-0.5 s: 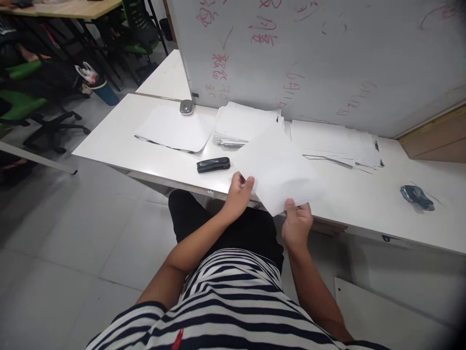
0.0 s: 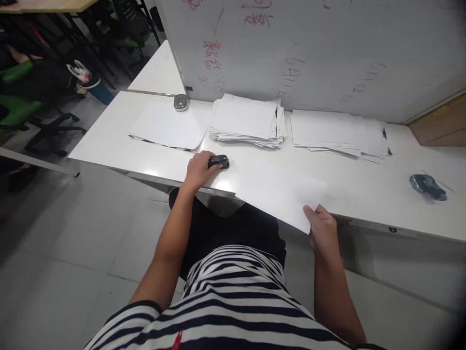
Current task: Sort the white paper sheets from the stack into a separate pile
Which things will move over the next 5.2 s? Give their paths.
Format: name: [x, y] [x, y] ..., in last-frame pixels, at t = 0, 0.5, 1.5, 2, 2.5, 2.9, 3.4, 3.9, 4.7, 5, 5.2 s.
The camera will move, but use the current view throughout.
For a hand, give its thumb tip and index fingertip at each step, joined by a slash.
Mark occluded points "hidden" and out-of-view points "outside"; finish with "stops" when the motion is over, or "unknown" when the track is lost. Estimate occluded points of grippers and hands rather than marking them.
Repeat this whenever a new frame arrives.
black stapler: [216, 162] [221, 169] [225, 172] [213, 167] [219, 172] [219, 165] [217, 164] stops
set of white paper sheets: [280, 190] [256, 190] [253, 191] [253, 190] [262, 191] [287, 186] [311, 169] [323, 132] stops
left hand: [221, 165]/[216, 160] [224, 174]/[222, 166] [242, 149]/[234, 157] [246, 153]/[237, 159] [221, 176]/[219, 165] [219, 169]/[212, 162] [218, 168]/[209, 163] stops
right hand: [304, 205]/[302, 200] [281, 196]/[277, 192] [278, 198]/[274, 193] [278, 199]/[273, 194] [288, 198]/[285, 197] [313, 195]/[311, 194] [338, 177]/[340, 186] [328, 119]/[343, 108] [254, 135]/[251, 131] [258, 133]/[253, 132] [258, 131]/[257, 133]

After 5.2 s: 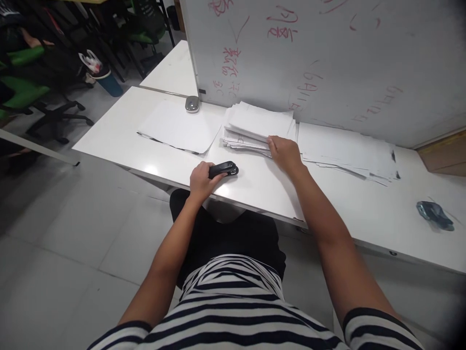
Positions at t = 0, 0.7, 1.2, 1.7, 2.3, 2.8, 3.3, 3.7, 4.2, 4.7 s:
set of white paper sheets: [261, 122] [258, 123] [257, 123] [259, 121] [263, 117] [288, 104] [265, 184] [283, 190] [279, 191] [282, 185]
left hand: [224, 173]/[215, 168] [225, 175]/[216, 168] [225, 175]/[216, 168] [225, 176]/[216, 169] [225, 175]/[216, 169] [230, 180]/[221, 164] [251, 187]/[257, 191] [262, 197]/[264, 197] [253, 188]/[253, 174] [245, 183]/[242, 176]
right hand: [270, 141]/[267, 143] [261, 142]/[263, 140] [261, 140]/[266, 139] [260, 140]/[263, 131] [266, 137]/[264, 131] [282, 140]/[274, 133] [263, 225]/[275, 205] [304, 225]/[300, 218] [307, 205]/[305, 198] [301, 203]/[299, 202]

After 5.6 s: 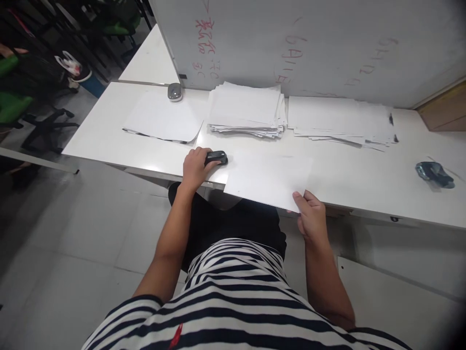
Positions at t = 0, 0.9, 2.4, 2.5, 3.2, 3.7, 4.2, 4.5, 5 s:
black stapler: [215, 157] [216, 161] [212, 162] [211, 160] [201, 157] [206, 159] stops
set of white paper sheets: [268, 178] [239, 180] [258, 178] [276, 169] [326, 115] stops
left hand: [218, 161]/[212, 153] [230, 135]/[229, 132] [216, 167]/[210, 157] [215, 164]/[208, 156] [204, 159]/[196, 158] [210, 162]/[199, 159] stops
right hand: [294, 192]/[290, 191] [264, 193]/[260, 189] [286, 183]/[283, 186] [303, 179]/[300, 179] [347, 113]/[374, 96] [246, 125]/[248, 115] [249, 127]/[250, 117] stops

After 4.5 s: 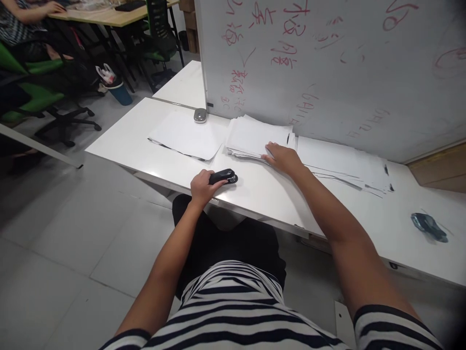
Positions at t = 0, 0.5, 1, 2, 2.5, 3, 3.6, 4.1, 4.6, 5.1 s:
black stapler: [223, 177] [223, 177] [222, 177] [216, 174] [216, 174] [216, 174] [216, 174] [222, 173] [232, 186] [221, 181]
set of white paper sheets: [260, 135] [259, 135] [260, 131] [255, 200] [263, 222] [289, 186] [276, 190] [277, 201] [260, 207] [257, 207]
left hand: [225, 180]/[214, 175] [225, 180]/[215, 175] [225, 180]/[214, 174] [232, 211]/[220, 196] [234, 227]/[231, 227] [241, 194]/[239, 193] [239, 196]/[237, 195] [226, 176]/[219, 170] [235, 191]/[232, 180] [255, 173]/[247, 174]
right hand: [264, 156]/[265, 148] [264, 155]/[265, 147] [265, 151]/[266, 137] [265, 230]/[262, 214] [291, 235]/[289, 228] [302, 206]/[300, 204] [288, 206]/[285, 208] [301, 217]/[296, 216] [284, 221]/[277, 218] [276, 223]/[271, 218]

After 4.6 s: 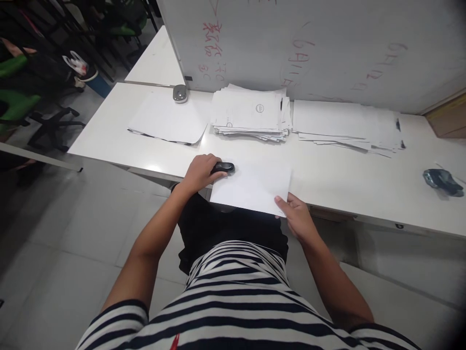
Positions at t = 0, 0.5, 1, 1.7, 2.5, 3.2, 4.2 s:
black stapler: [221, 168] [209, 165] [220, 166] [218, 158] [214, 160] [220, 157] [218, 160]
set of white paper sheets: [251, 187] [249, 188] [246, 187] [276, 181] [279, 172] [338, 123] [336, 126]
left hand: [226, 174]/[222, 163] [245, 151]/[237, 153] [236, 141]/[234, 147] [225, 164]/[219, 153] [256, 181]/[255, 175] [228, 162]/[220, 149] [225, 165]/[217, 156]
right hand: [278, 197]/[272, 195] [270, 200]/[267, 196] [269, 200]/[265, 196] [297, 198]/[297, 194] [300, 185]/[306, 178] [365, 133]/[370, 124] [260, 125]/[261, 126]

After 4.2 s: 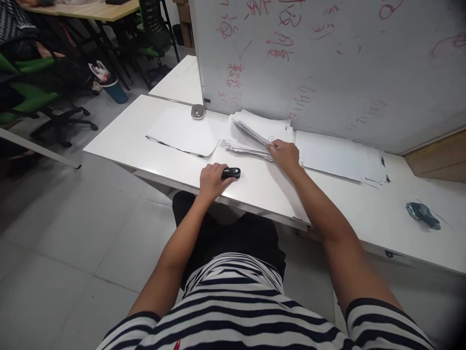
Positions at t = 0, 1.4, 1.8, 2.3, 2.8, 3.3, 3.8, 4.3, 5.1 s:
stamped white paper sheets: [258, 128] [257, 128] [260, 127] [265, 155] [273, 194] [268, 189] [307, 173] [281, 186] [274, 200]
left hand: [234, 178]/[227, 169] [235, 178]/[227, 169] [234, 177]/[227, 168] [237, 175]/[229, 160] [258, 185]/[257, 181] [263, 191]/[258, 182] [264, 188]/[263, 184] [254, 190]/[253, 187] [255, 190]/[252, 189]
right hand: [268, 146]/[269, 148] [264, 144]/[269, 137] [265, 143]/[270, 137] unknown

